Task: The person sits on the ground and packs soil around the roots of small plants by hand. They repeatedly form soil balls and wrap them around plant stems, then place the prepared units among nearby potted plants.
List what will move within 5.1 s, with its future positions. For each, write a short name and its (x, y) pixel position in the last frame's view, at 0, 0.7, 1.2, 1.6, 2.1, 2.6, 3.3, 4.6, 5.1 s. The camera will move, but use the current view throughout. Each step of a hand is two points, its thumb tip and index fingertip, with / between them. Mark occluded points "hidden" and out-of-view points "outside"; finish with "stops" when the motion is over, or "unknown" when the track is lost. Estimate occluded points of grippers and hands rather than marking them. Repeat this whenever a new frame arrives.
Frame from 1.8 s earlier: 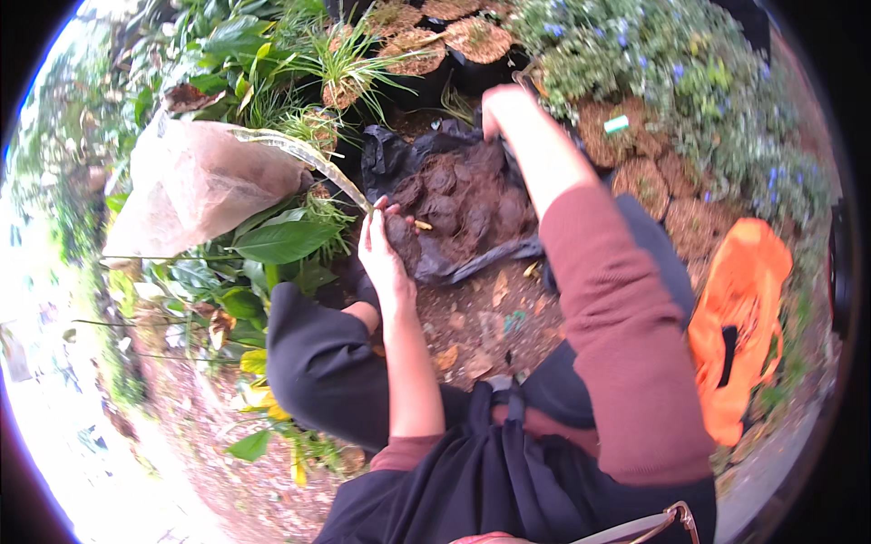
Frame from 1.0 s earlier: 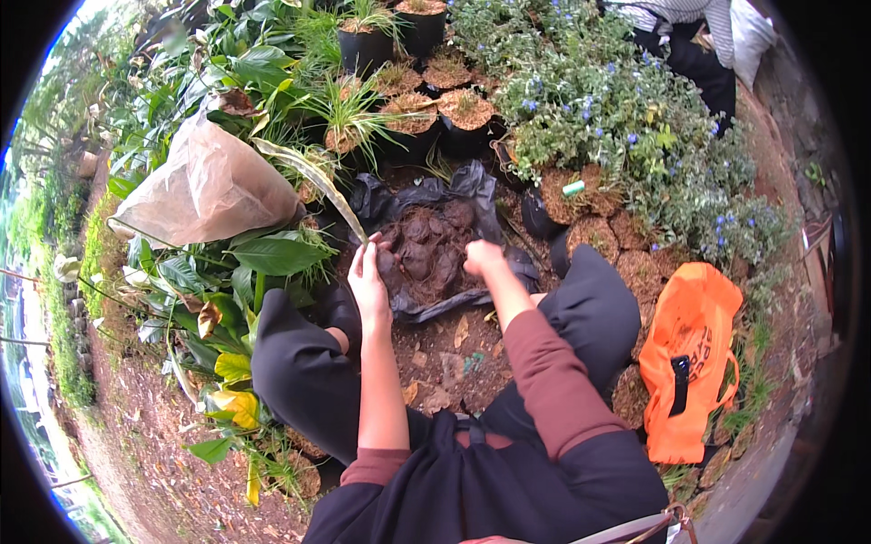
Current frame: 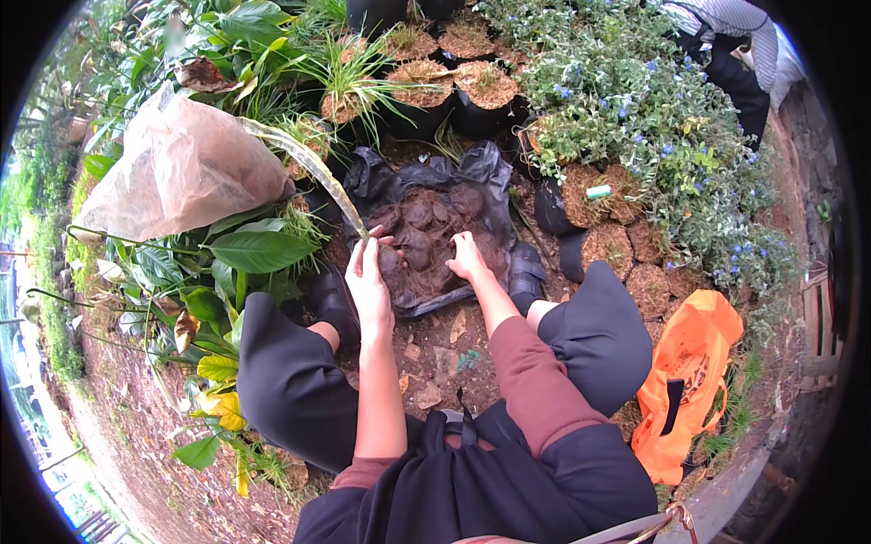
long-leaf plant with soil root ball: (384, 256) (379, 256) (382, 258) (384, 258) (384, 257) (385, 252) (397, 205) (391, 247) (420, 227)
left hand: (371, 240)/(379, 228) (368, 241)/(375, 228) (367, 242)/(375, 229) (371, 241)/(380, 230) (372, 241)/(380, 230) (358, 234)/(377, 215) (366, 198)/(389, 173) (340, 231)/(385, 186) (332, 235)/(381, 171)
right hand: (450, 260)/(454, 241) (455, 244)/(463, 237) (483, 268)/(490, 253) (449, 250)/(463, 225) (450, 233)/(457, 229) (466, 171)/(459, 172) (433, 230)/(428, 178) (427, 288)/(431, 250) (421, 271)/(449, 197)

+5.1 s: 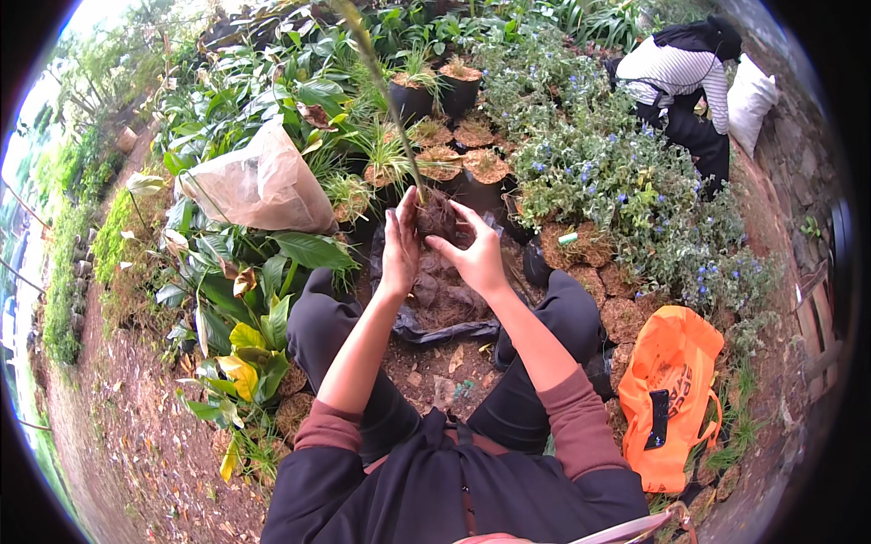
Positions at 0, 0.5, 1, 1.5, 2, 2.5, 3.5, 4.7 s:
long-leaf plant with soil root ball: (433, 215) (418, 225) (415, 221) (411, 221) (421, 222) (432, 221) (417, 224) (443, 218)
left hand: (387, 206)/(414, 187) (395, 206)/(418, 191) (392, 210)/(407, 195) (399, 206)/(403, 197) (406, 207)/(406, 193) (397, 223)/(419, 188) (398, 207)/(421, 210) (388, 205)/(414, 194)
right hand: (432, 240)/(450, 203) (433, 237)/(436, 208) (433, 239)/(437, 216) (428, 242)/(425, 219) (427, 242)/(438, 204) (430, 236)/(445, 204) (428, 242)/(429, 211) (432, 232)/(448, 200)

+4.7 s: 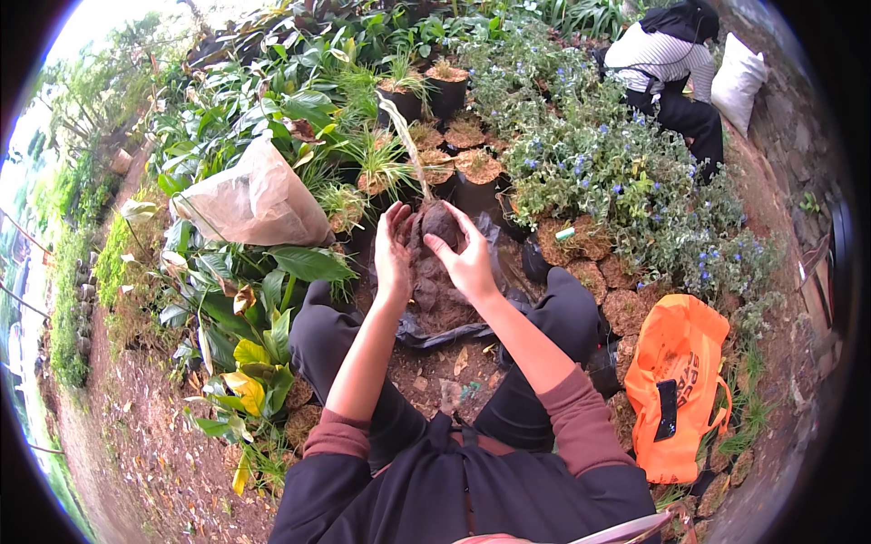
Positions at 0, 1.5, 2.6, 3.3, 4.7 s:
long-leaf plant with soil root ball: (437, 224) (426, 221) (415, 242) (403, 247) (402, 243)
left hand: (381, 215)/(407, 201) (388, 216)/(407, 201) (394, 211)/(412, 223) (389, 213)/(401, 218) (391, 216)/(402, 219)
right hand: (426, 239)/(441, 206) (428, 240)/(443, 209) (439, 238)/(436, 219) (410, 275)/(404, 239) (407, 295)/(403, 250)

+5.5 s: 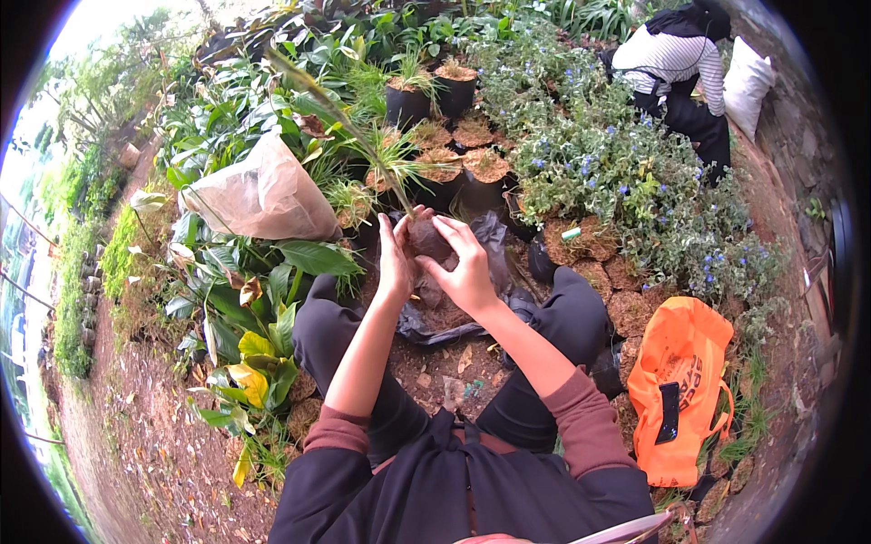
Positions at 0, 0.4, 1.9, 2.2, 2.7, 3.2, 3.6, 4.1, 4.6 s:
left hand: (378, 214)/(422, 208) (394, 214)/(431, 205) (400, 214)/(420, 219) (403, 209)/(416, 216) (394, 207)/(429, 206) (411, 214)/(422, 221) stops
right hand: (425, 257)/(438, 220) (424, 256)/(433, 220) (426, 262)/(433, 228) (426, 262)/(435, 226) (435, 252)/(446, 216) (426, 263)/(431, 229) (437, 243)/(438, 225) (429, 262)/(427, 234) (482, 209)/(477, 207)

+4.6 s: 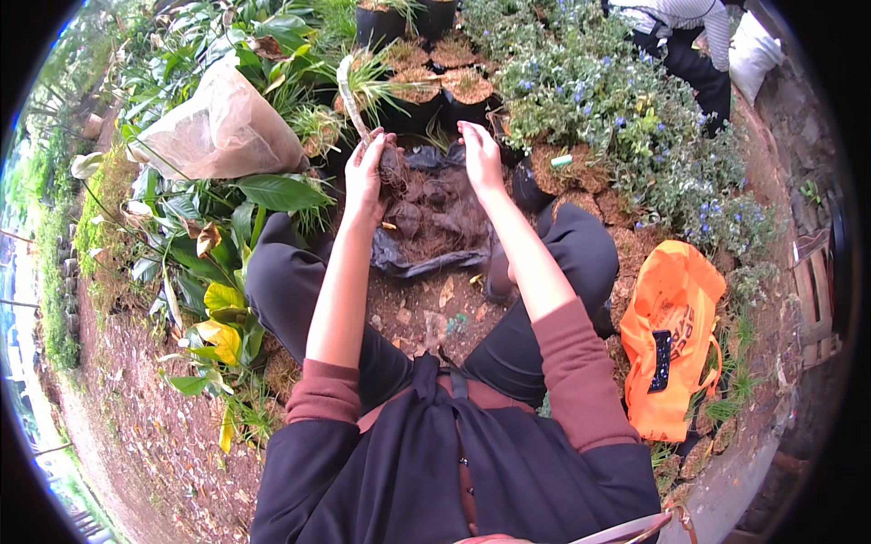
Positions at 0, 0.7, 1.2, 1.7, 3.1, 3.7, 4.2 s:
long-leaf plant with soil root ball: (389, 163) (368, 196) (365, 197) (371, 193) (390, 174) (392, 137) (395, 138)
left hand: (376, 137)/(381, 133) (344, 173)/(366, 169) (345, 173)/(362, 169) (365, 169)/(362, 170) (353, 156)/(377, 145) (386, 111)/(385, 102) (364, 117)/(390, 104)
right hand: (462, 128)/(457, 127) (439, 239)/(444, 219) (444, 233)/(451, 218) (427, 160)/(431, 149) (426, 158)/(433, 129) (410, 144)/(422, 110) (394, 166)/(409, 126)

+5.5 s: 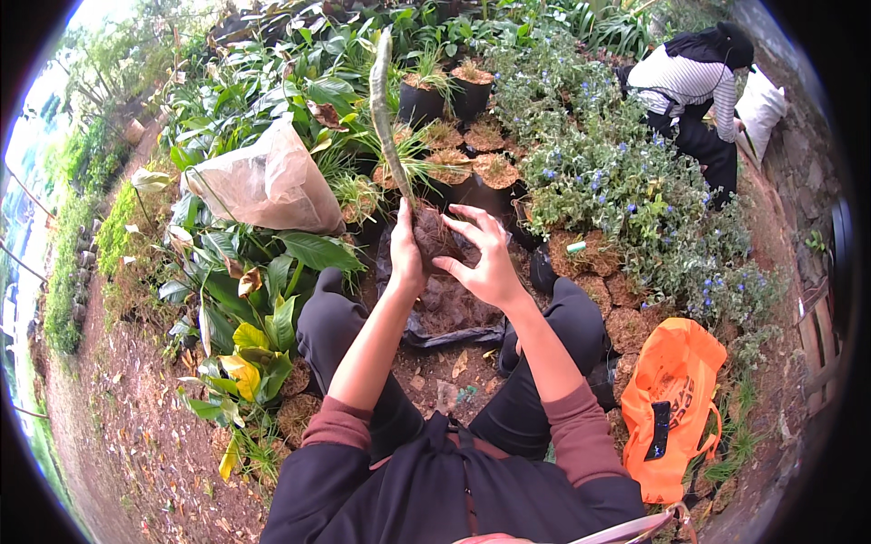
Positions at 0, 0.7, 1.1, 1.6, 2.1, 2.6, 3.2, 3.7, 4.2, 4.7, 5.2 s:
long-leaf plant with soil root ball: (429, 233) (436, 244) (467, 229) (448, 236) (452, 235) (445, 235) (427, 235) (440, 248) (439, 240) (453, 240) (452, 245)
left hand: (399, 204)/(432, 210) (408, 219)/(445, 226) (405, 209)/(446, 210) (431, 221)/(458, 227) (417, 213)/(445, 203) (428, 213)/(456, 214) (409, 202)/(432, 204) (430, 216)/(444, 215) (423, 207)/(451, 216) (425, 216)/(460, 220) (434, 227)/(460, 223)
right hand: (439, 262)/(448, 219) (441, 258)/(441, 225) (454, 225)/(471, 202) (448, 248)/(459, 214) (443, 245)/(460, 212) (451, 243)/(470, 204) (439, 283)/(441, 222) (445, 286)/(445, 232) (442, 283)/(452, 237) (449, 255)/(458, 223) (464, 249)/(454, 233)

